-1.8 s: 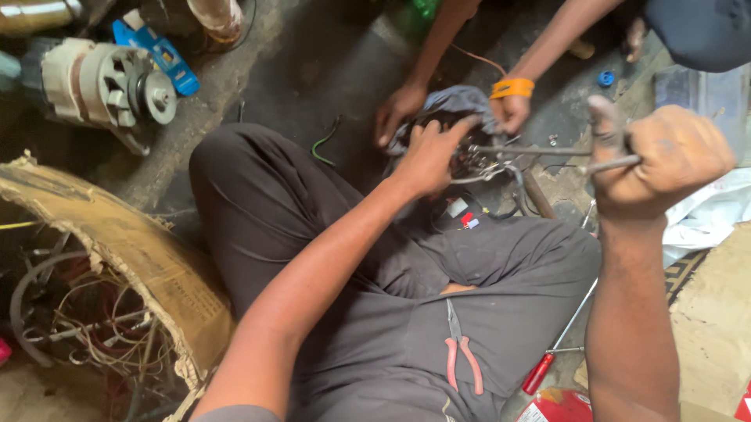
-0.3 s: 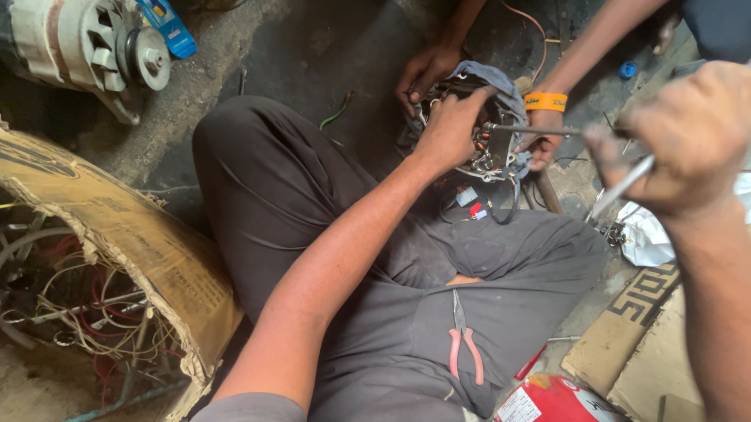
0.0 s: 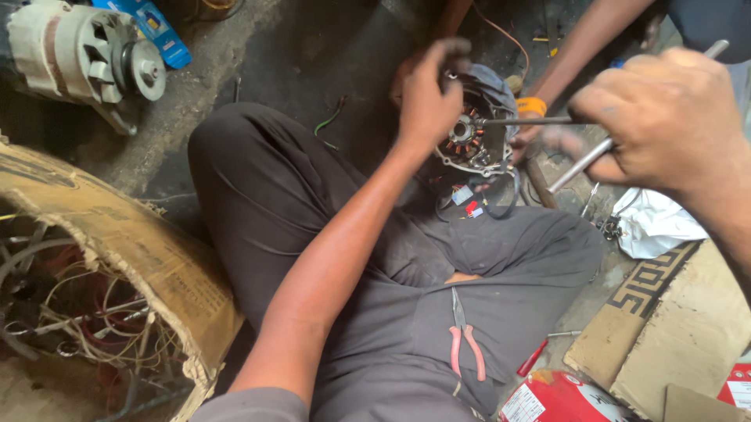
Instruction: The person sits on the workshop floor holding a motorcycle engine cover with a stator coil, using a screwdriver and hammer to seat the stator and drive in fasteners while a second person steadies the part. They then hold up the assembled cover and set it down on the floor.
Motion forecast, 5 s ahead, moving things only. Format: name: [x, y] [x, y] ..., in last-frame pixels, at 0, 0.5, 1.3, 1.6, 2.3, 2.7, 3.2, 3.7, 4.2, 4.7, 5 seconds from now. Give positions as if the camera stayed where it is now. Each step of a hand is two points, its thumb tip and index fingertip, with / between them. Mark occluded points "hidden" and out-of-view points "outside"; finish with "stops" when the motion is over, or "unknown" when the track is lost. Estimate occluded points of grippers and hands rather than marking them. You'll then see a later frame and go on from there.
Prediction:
metal T-handle wrench: [563, 121] [505, 122] [608, 99] [586, 117] [591, 113] [594, 112] [570, 115] [553, 108] stops
engine cover with stator coil: [467, 129] [472, 126] [472, 126] [472, 126] [472, 126] [472, 126] [472, 126] [478, 131] stops
right hand: [558, 132]/[604, 109] [608, 77]/[638, 90] [677, 76]/[671, 60] [641, 123]/[628, 99] [616, 127]/[660, 94] [617, 135]/[643, 110] [597, 122]/[612, 101] [583, 111]/[595, 104] [583, 125]/[591, 110] [582, 119]/[593, 110] [582, 104]/[594, 96]

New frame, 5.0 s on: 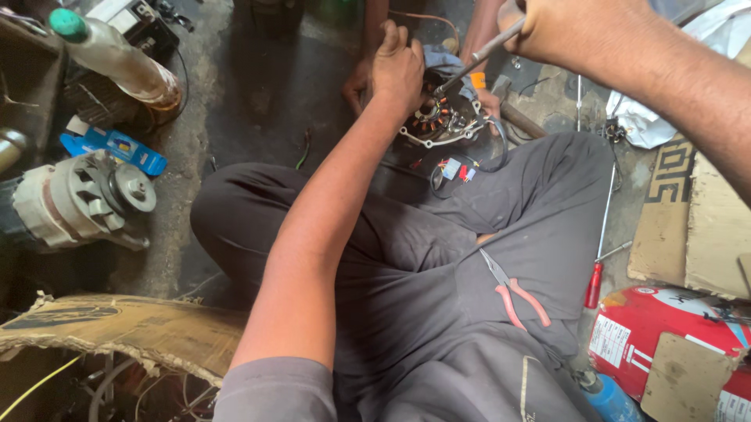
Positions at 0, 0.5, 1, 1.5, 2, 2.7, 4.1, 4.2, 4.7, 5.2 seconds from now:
metal T-handle wrench: [481, 57] outside [431, 17] [447, 18] [457, 17] [477, 13] outside outside [607, 30] [607, 30]
hammer with wooden handle: [522, 121] [522, 121] [522, 121] [522, 121] [522, 121] [522, 121] [522, 121] [522, 121] [509, 99] [573, 28]
left hand: [424, 100]/[401, 49] [434, 96]/[445, 83] [428, 90]/[439, 83] [424, 91]/[438, 82] [419, 84]/[438, 81] [418, 89]/[433, 82] [425, 100]/[424, 83] stops
right hand: [506, 42]/[513, 29] [542, 43]/[547, 21] [538, 35]/[535, 19] [540, 29]/[538, 22] [543, 30]/[541, 22] [548, 47]/[536, 35] outside [679, 26]/[675, 28] [504, 118]/[512, 89] [556, 36]/[562, 39]

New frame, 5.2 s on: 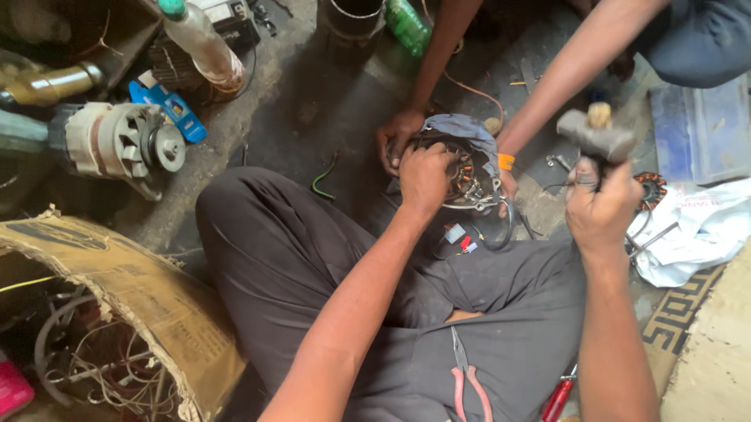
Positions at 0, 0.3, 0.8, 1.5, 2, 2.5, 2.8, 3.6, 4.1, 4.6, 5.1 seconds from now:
metal T-handle wrench: [563, 164] [563, 164] [563, 164] [563, 164] [563, 164] [563, 164] [563, 164] [604, 201] [645, 188] [536, 164] [481, 156]
hammer with wooden handle: [598, 158] [491, 175] [480, 174] [482, 168] [486, 169] [493, 174] [483, 173] [549, 225] stops
right hand: [581, 160]/[587, 164] [485, 177]/[494, 176] [474, 178]/[483, 180] [473, 178]/[484, 176] [482, 182]/[491, 174] [478, 176]/[491, 169] [471, 181]/[485, 172] [603, 227]/[612, 207] [661, 233]/[662, 188] [649, 220]/[614, 168] [607, 186]/[560, 158]

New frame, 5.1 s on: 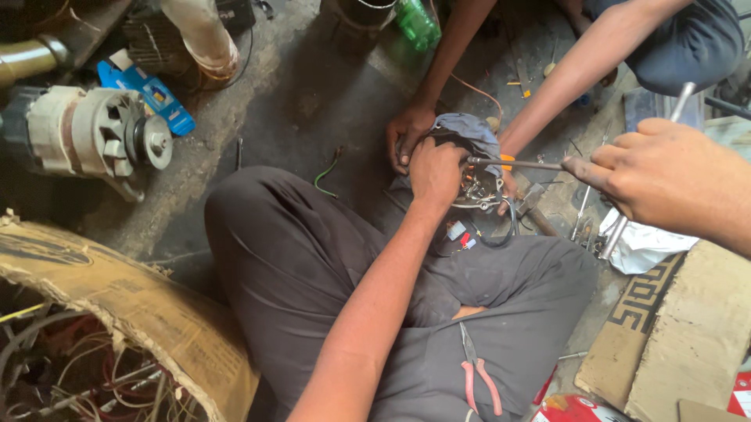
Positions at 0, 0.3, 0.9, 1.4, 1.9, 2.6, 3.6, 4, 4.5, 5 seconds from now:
metal T-handle wrench: [552, 166] [539, 153] [531, 148] [508, 152] [523, 153] [603, 162] [544, 148] [577, 151] [538, 184] [522, 179]
left hand: [465, 162]/[467, 153] [465, 163]/[465, 154] [463, 165]/[464, 154] [649, 221]/[609, 122] [625, 199]/[625, 111] [599, 174]/[618, 127] [458, 159]/[471, 152] [470, 168]/[484, 155] [446, 176]/[460, 169] [445, 174]/[459, 170]
right hand: [617, 189]/[571, 161] [601, 171]/[559, 139] [579, 151]/[574, 141] [565, 150]/[571, 150] [560, 156]/[568, 150] [570, 169]/[580, 159] [588, 164]/[588, 147] [604, 167]/[610, 154] [578, 191]/[579, 183] [566, 183]/[554, 169]

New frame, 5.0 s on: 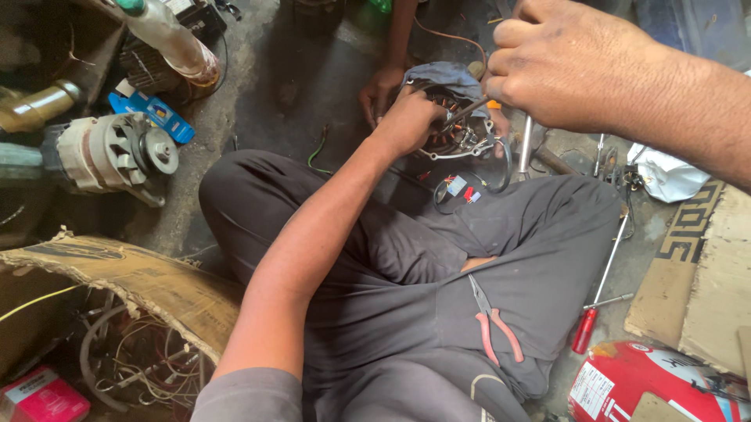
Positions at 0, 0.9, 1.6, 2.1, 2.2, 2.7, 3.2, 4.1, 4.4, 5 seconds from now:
metal T-handle wrench: [478, 104] hidden [417, 140] [371, 142] [361, 150] [588, 62] [648, 107] [601, 98] stops
hammer with wooden handle: [552, 161] [552, 161] [552, 161] [552, 161] [552, 161] [552, 161] [552, 161] [578, 111] [493, 117] [489, 120]
left hand: [434, 128]/[447, 121] [430, 123]/[443, 118] [429, 129]/[449, 120] [429, 130]/[448, 124] [433, 134]/[449, 123] [430, 133]/[441, 123] [429, 133]/[422, 115] [442, 130]/[430, 122] stops
right hand: [528, 98]/[515, 88] [522, 105]/[515, 88] [530, 122]/[517, 96] [523, 123]/[528, 104] [519, 124]/[526, 105] [599, 105]/[583, 89] [605, 180]/[629, 132] [566, 119]/[581, 107] [489, 127]/[492, 107] [480, 133]/[482, 107]

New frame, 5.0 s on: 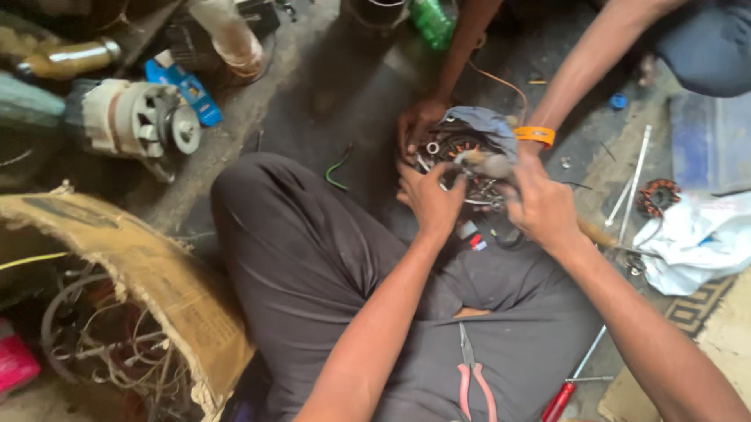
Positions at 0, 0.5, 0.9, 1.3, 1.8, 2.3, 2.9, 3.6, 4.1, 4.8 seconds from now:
metal T-handle wrench: [631, 199] [631, 199] [631, 199] [631, 199] [682, 195] [684, 198] hidden hidden hidden hidden
hammer with wooden handle: [522, 188] [528, 195] [574, 195] [622, 211] [622, 211] [622, 211] [622, 211] [622, 211] hidden hidden
engine cover with stator coil: [467, 166] [468, 166] [471, 166] [473, 165] [479, 169] [480, 167] [479, 169] [494, 193] stops
left hand: [465, 179]/[451, 167] [463, 179]/[453, 168] [463, 180]/[451, 167] [462, 177]/[449, 165] [468, 181]/[451, 163] [476, 176]/[468, 166] [478, 180]/[469, 167] [529, 167]/[526, 106] [593, 136]/[639, 130] [620, 127]/[649, 161]
right hand: [502, 189]/[509, 165] [499, 191]/[506, 178] [543, 189]/[548, 171] [607, 178]/[617, 178] [648, 229]/[666, 221] unknown

